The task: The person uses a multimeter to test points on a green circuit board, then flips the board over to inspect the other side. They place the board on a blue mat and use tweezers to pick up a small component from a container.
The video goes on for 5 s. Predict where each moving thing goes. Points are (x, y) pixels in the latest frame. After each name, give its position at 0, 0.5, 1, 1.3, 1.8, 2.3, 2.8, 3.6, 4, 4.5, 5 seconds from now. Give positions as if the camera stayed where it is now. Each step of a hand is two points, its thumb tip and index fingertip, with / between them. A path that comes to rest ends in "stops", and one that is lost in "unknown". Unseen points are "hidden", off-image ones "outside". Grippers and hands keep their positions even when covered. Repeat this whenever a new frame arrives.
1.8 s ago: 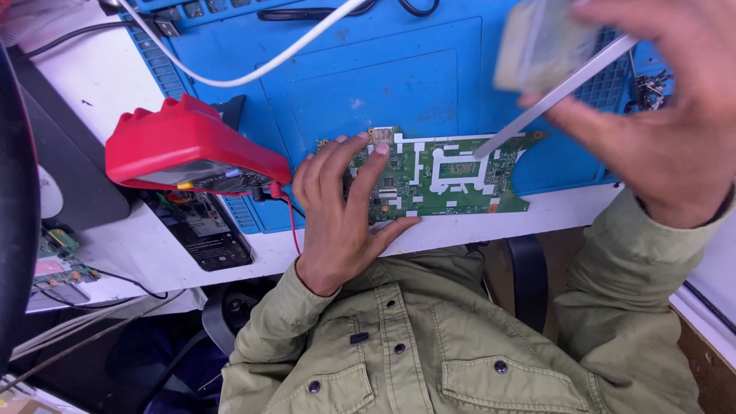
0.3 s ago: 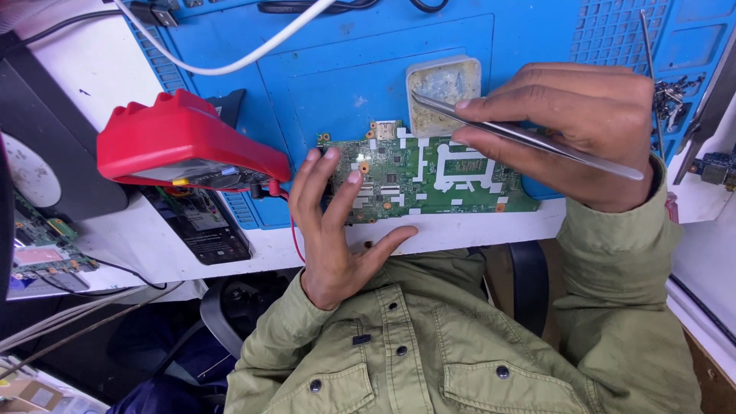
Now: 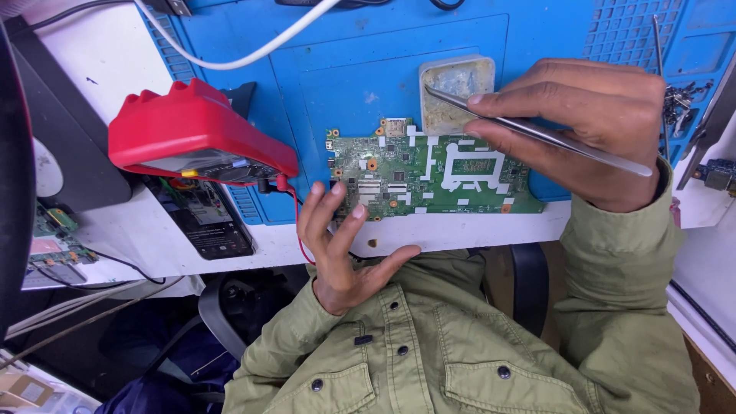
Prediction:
metal tweezers: (538, 132) (543, 136) (554, 144) (567, 142) (543, 134) (547, 131) (552, 131) (563, 136) (568, 142) (594, 153) (566, 161)
left hand: (418, 245)/(363, 212) (408, 251)/(366, 235) (409, 255)/(371, 240) (407, 256)/(370, 244) (409, 253)/(377, 241) (408, 253)/(379, 241) (410, 250)/(386, 239) (409, 254)/(392, 243) (410, 258)/(395, 248) (408, 263)/(395, 249) (405, 269)/(389, 259)
right hand: (473, 136)/(477, 106) (480, 139)/(482, 109) (492, 151)/(490, 119) (499, 151)/(503, 119) (486, 137)/(483, 109) (492, 134)/(489, 109) (492, 133)/(489, 110) (504, 146)/(505, 115) (526, 162)/(525, 129) (530, 163)/(540, 128) (523, 170)/(512, 133)

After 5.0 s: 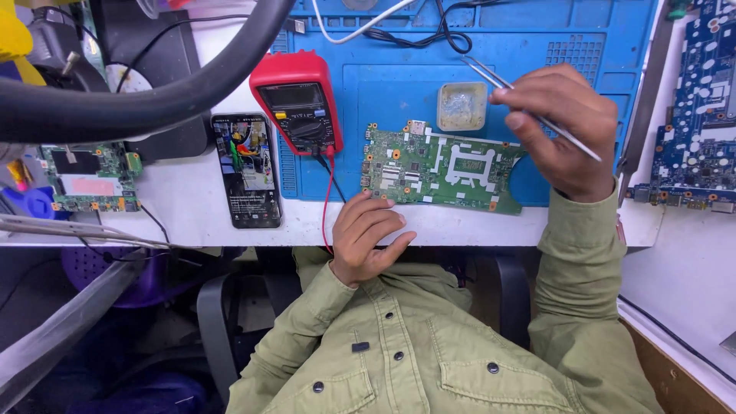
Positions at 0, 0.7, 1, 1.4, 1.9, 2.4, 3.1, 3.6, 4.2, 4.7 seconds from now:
metal tweezers: (534, 110) (514, 129) (515, 130) (514, 129) (514, 130) (513, 129) (515, 127) (523, 130) (530, 117) (521, 101)
small square plastic container: (462, 107) (462, 107) (462, 107) (462, 107) (462, 107) (462, 107) (462, 107) (462, 107) (462, 107) (501, 110)
green circuit board: (440, 168) (440, 168) (440, 168) (440, 168) (440, 168) (440, 168) (440, 168) (440, 168) (441, 169) (461, 165)
left hand: (415, 233)/(403, 224) (411, 232)/(402, 224) (412, 231)/(403, 224) (413, 231)/(403, 225) (414, 232)/(404, 226) (414, 234)/(405, 227) (414, 233)/(406, 227) (412, 233)/(405, 227) (412, 208)/(398, 190) (422, 213)/(411, 189)
right hand: (509, 116)/(502, 97) (485, 129)/(488, 113) (487, 128)/(490, 113) (487, 127)/(487, 114) (487, 131)/(488, 116) (486, 129)/(488, 115) (487, 125)/(490, 111) (494, 129)/(499, 116) (502, 140)/(502, 107) (487, 131)/(501, 87)

